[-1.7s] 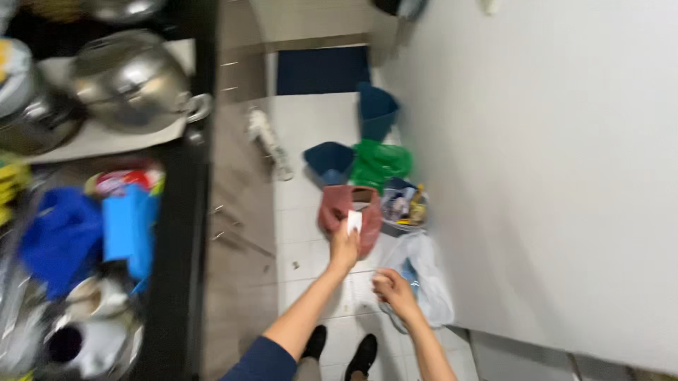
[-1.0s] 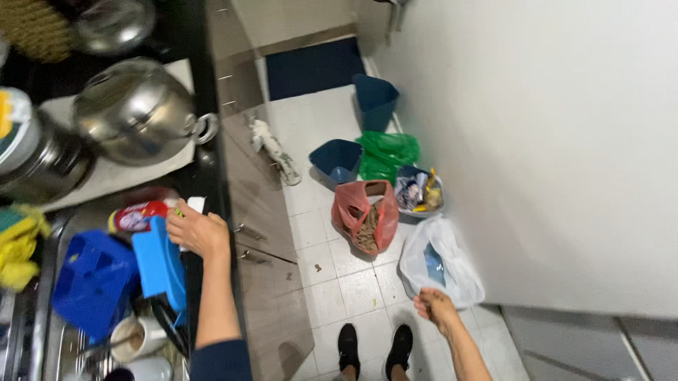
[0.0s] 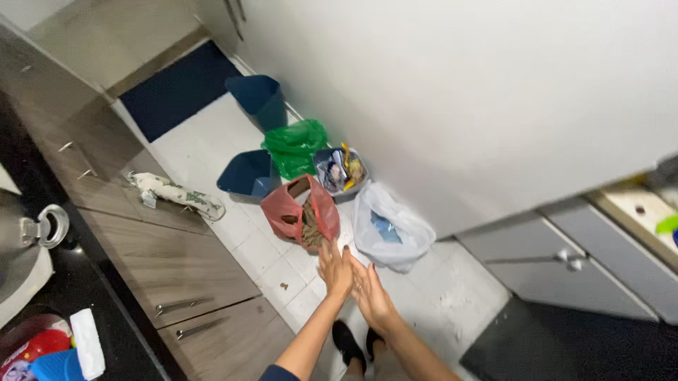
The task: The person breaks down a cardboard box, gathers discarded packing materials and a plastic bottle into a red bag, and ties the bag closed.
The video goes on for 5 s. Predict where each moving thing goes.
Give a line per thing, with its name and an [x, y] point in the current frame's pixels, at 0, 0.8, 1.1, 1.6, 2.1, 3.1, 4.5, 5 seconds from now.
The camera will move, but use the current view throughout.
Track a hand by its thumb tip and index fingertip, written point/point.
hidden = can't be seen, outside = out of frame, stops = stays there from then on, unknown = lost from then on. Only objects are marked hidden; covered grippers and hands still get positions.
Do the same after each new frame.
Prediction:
red plastic bag of cardboard: [301, 214] [303, 213] [301, 215] [316, 232] [333, 242] [331, 267] [340, 233] [353, 263]
left hand: [349, 253]/[340, 240] [307, 227]/[296, 229] [297, 215]/[300, 222] [292, 225]/[280, 221] [322, 233]/[305, 235] [328, 289]/[334, 293] [354, 238]/[355, 243] [339, 252]/[336, 241]
right hand: [372, 262]/[351, 253] [340, 223]/[346, 216] [312, 222]/[314, 219] [340, 209]/[340, 211] [357, 228]/[354, 229] [355, 239]/[350, 239] [328, 220]/[328, 219] [339, 232]/[338, 228]

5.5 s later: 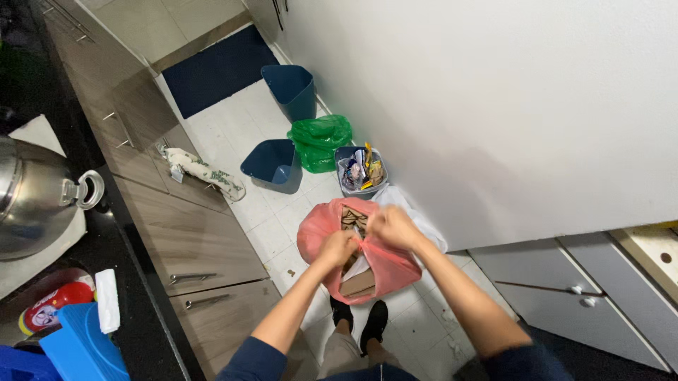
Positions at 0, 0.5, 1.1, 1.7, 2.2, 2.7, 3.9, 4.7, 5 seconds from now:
red plastic bag of cardboard: [358, 252] [370, 259] [372, 243] [376, 264] [373, 268] [352, 250] [361, 246] [414, 290] [456, 325]
left hand: [358, 244]/[360, 245] [353, 251]/[360, 253] [347, 239]/[349, 239] [363, 260]/[371, 258] [371, 258]/[368, 259] [359, 241]/[362, 236] [350, 231]/[360, 234] [428, 287]/[409, 288] [449, 317]/[444, 316]
right hand: [370, 231]/[364, 234] [363, 253]/[360, 254] [397, 236]/[398, 241] [364, 265]/[363, 266] [366, 236]/[360, 236] [359, 235]/[358, 232] [370, 246]/[384, 252] [429, 296]/[436, 294] [449, 335]/[470, 322]

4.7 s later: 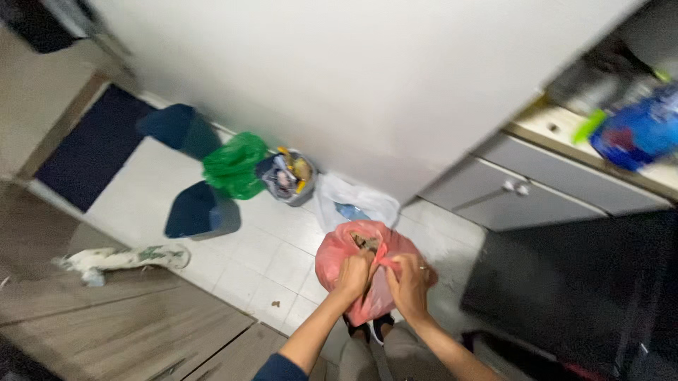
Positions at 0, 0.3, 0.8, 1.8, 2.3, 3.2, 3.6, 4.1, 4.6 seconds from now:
red plastic bag of cardboard: [371, 269] [428, 277] [434, 261] [393, 239] [395, 239] stops
crumpled white paper scraps: hidden hidden [478, 276] hidden hidden [443, 283] [446, 285] [450, 288] [440, 267]
left hand: [383, 258]/[369, 268] [417, 272]/[414, 273] [423, 250]/[415, 256] [378, 226]/[378, 226] [378, 231]/[376, 234] [379, 225]/[375, 230] [381, 224]/[377, 230] [381, 224]/[378, 229] [385, 224]/[381, 224]
right hand: [384, 268]/[390, 262] [423, 290]/[434, 267] [492, 265]/[498, 256] [441, 263]/[439, 254] [433, 244]/[434, 236] [439, 284]/[447, 278] [419, 261]/[421, 250] [444, 286]/[451, 285] [436, 261]/[444, 260]

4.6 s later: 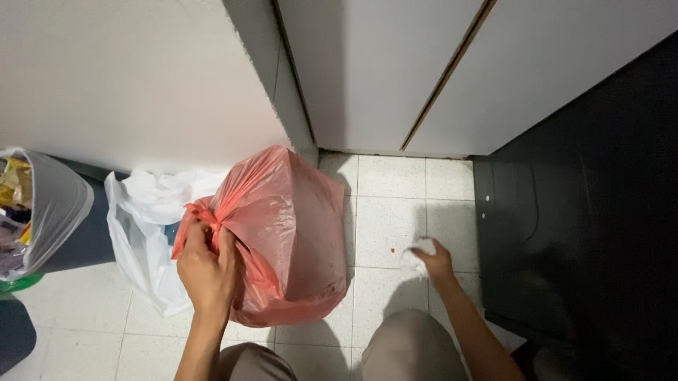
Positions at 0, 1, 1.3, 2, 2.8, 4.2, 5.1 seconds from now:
red plastic bag of cardboard: [273, 238] [299, 253] [325, 262] [445, 203] [480, 172] stops
crumpled white paper scraps: [417, 257] [501, 261] [546, 318] [544, 227] hidden hidden hidden
left hand: [224, 226]/[217, 230] [276, 229]/[289, 201] [296, 204]/[280, 191] [434, 188]/[405, 181] unknown
right hand: [405, 250]/[419, 240] [516, 313]/[505, 217] [556, 361]/[547, 274] [546, 196]/[541, 197] unknown

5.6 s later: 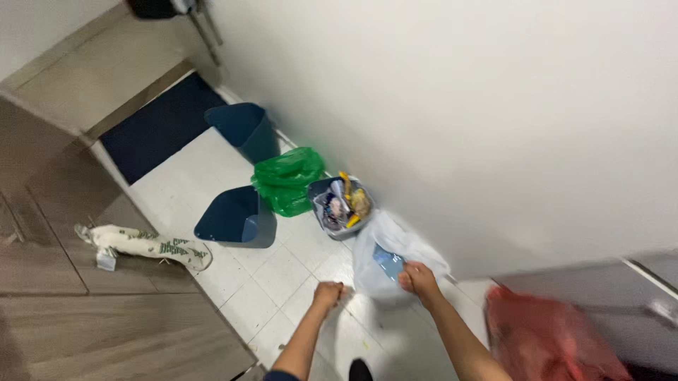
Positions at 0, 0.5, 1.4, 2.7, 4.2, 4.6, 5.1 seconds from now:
white bin liner full of wrappers: [343, 204] [338, 211] [327, 248] [329, 237] [335, 236] [354, 258] [362, 315]
blue triangular bin: [340, 212] [335, 224] [330, 317] stops
left hand: [345, 280]/[347, 284] [319, 221]/[309, 210] [298, 251]/[300, 252] [295, 236]/[294, 236] [282, 229]/[286, 224] [287, 260]/[294, 251] [346, 331]/[338, 301]
right hand: [404, 262]/[403, 263] [359, 213]/[363, 212] [356, 236]/[354, 237] [351, 213]/[353, 210] [367, 193]/[366, 192] [390, 214]/[392, 211] [372, 273]/[370, 267]

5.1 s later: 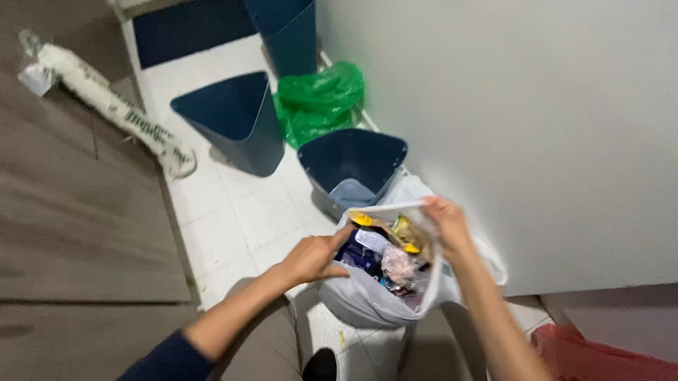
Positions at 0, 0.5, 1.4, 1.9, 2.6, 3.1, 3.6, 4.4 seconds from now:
white bin liner full of wrappers: [383, 262] [355, 275] [354, 277] [361, 267] [363, 260] [363, 258] [367, 278] [352, 263]
left hand: [348, 276]/[352, 226] [363, 269]/[359, 265] [342, 249]/[343, 248] [375, 293]/[370, 289] [352, 257]/[339, 239] [326, 246]/[321, 246] [355, 282]/[343, 282] [381, 278]/[376, 283]
right hand: [421, 206]/[419, 199] [364, 256]/[358, 252] [353, 263]/[360, 261] [411, 309]/[406, 275] [423, 263]/[420, 262] [416, 237]/[413, 247] [354, 280]/[359, 280] [369, 280]/[370, 284]

